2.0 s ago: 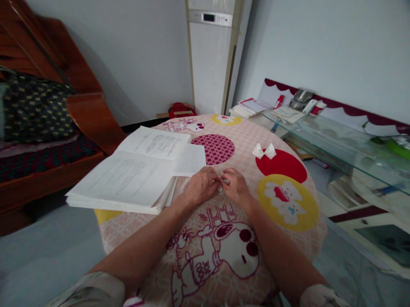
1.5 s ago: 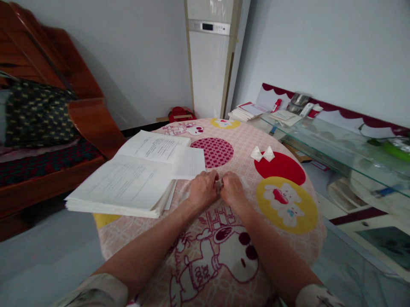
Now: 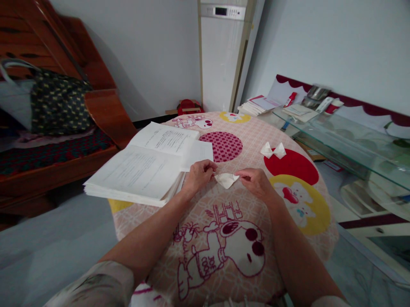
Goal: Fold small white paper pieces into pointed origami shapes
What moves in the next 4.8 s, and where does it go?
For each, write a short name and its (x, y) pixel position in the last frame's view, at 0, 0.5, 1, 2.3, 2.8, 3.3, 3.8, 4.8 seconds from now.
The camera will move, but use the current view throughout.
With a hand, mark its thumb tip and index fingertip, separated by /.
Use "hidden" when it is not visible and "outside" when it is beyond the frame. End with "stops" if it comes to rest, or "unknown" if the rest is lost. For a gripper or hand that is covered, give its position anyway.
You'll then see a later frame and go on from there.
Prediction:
white origami boat: (226, 180) (251, 155) (297, 149) (293, 151) stops
small white printed paper sheet: (198, 154) (198, 154) (198, 154) (197, 155) (201, 153) (221, 162) (215, 164) (228, 171)
left hand: (210, 171)/(216, 170) (213, 172)/(218, 173) (213, 173)/(217, 173) (207, 175)/(213, 170) (206, 170)/(206, 169) (209, 157)/(206, 168) (207, 153)/(207, 158) (208, 160)/(205, 166)
right hand: (242, 179)/(233, 177) (260, 166)/(254, 164) (303, 158)/(298, 157) (235, 174)/(236, 179) (235, 174)/(237, 180) (234, 169)/(235, 162) (240, 164)/(241, 154) (247, 168)/(246, 164)

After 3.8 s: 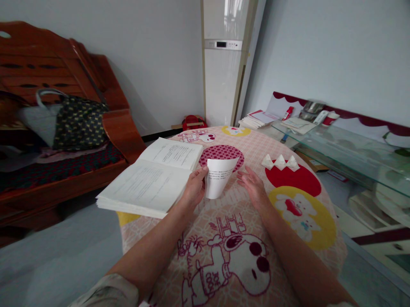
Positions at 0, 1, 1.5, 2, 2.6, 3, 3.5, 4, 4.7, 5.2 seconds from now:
small white printed paper sheet: (218, 177) (230, 183) (234, 197) (232, 188) (230, 192) (231, 191) (230, 187) (233, 187) stops
left hand: (210, 166)/(210, 170) (212, 173)/(209, 178) (224, 189)/(226, 184) (223, 194)/(225, 194) (224, 192)/(215, 200) (219, 187)/(218, 189) (217, 180)/(218, 180) (229, 194)/(233, 187) stops
right hand: (242, 176)/(243, 166) (249, 180)/(248, 175) (248, 185)/(245, 184) (250, 178)/(246, 177) (234, 197)/(240, 202) (242, 194)/(244, 197) (242, 184)/(242, 188) stops

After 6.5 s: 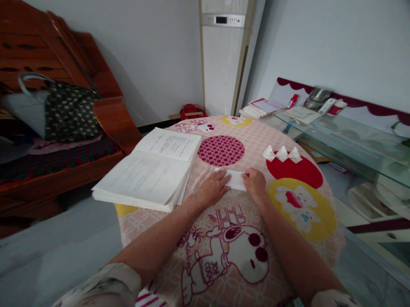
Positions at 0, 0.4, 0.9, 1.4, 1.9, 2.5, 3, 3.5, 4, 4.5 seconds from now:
left hand: (229, 188)/(230, 177) (228, 188)/(230, 176) (229, 188)/(230, 176) (229, 188)/(230, 176) (229, 191)/(230, 176) (230, 193)/(230, 177) (229, 185)/(230, 176) (216, 184)/(230, 177) (221, 184)/(229, 176) (221, 185)/(230, 176)
right hand: (244, 174)/(244, 175) (244, 174)/(244, 176) (248, 173)/(246, 174) (239, 175)/(233, 174) (236, 180)/(229, 182) (232, 186)/(229, 179) (231, 188)/(227, 180) (230, 188)/(228, 180) (232, 188)/(229, 179) (244, 195)/(235, 193)

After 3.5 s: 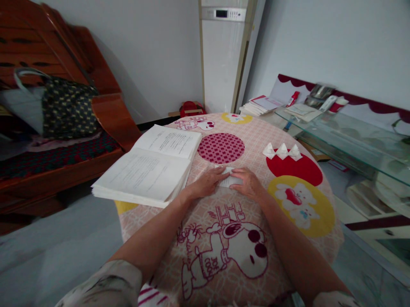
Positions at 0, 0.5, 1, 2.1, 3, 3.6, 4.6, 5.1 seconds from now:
small white printed paper sheet: (228, 177) (229, 177) (233, 177) (234, 178) (238, 183) stops
left hand: (216, 182)/(230, 175) (220, 181)/(229, 174) (221, 182)/(230, 174) (224, 186)/(230, 180) (230, 193)/(239, 187) stops
right hand: (230, 186)/(228, 177) (232, 186)/(229, 177) (244, 192)/(235, 191) (240, 191)/(238, 194) (254, 178)/(250, 179) (253, 178)/(250, 179) (245, 175)/(248, 181) (248, 174)/(248, 177)

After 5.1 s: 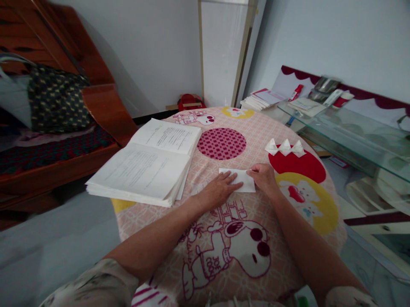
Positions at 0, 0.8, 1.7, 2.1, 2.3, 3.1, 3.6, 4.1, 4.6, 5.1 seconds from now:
small white printed paper sheet: (240, 180) (239, 176) (238, 179) (238, 178) (238, 179) (232, 179) (233, 179) (230, 177) (228, 177) (233, 179)
left hand: (230, 191)/(241, 185) (230, 189)/(242, 184) (231, 187)/(239, 181) (235, 188)/(237, 174) (232, 189)/(236, 173) (208, 177)/(218, 165) (227, 178)/(232, 167) (217, 175)/(222, 164) (209, 168)/(220, 163) (220, 196)/(235, 178)
right hand: (249, 171)/(250, 174) (243, 188)/(241, 191) (243, 184)/(242, 183) (241, 186)/(241, 182) (240, 186)/(240, 182) (242, 183)/(242, 180) (242, 182)/(238, 181) (226, 197)/(227, 186) (237, 188)/(229, 190) (244, 188)/(237, 188)

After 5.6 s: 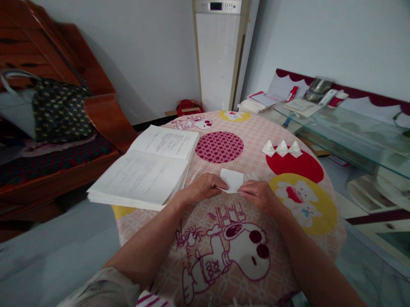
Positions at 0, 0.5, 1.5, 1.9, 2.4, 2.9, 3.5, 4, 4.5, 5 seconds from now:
left hand: (221, 192)/(230, 193) (228, 203)/(242, 189) (223, 175)/(220, 176) (222, 175)/(219, 177) (222, 174)/(220, 176) (222, 174)/(220, 176) (221, 174)/(220, 175) (222, 174)/(220, 175) (222, 177)/(229, 177) (227, 191)/(235, 188)
right hand: (240, 194)/(238, 199) (242, 195)/(240, 200) (241, 185)/(237, 177) (241, 184)/(237, 182) (241, 183)/(238, 184) (241, 181)/(237, 178) (241, 182)/(237, 179) (240, 180)/(238, 183) stops

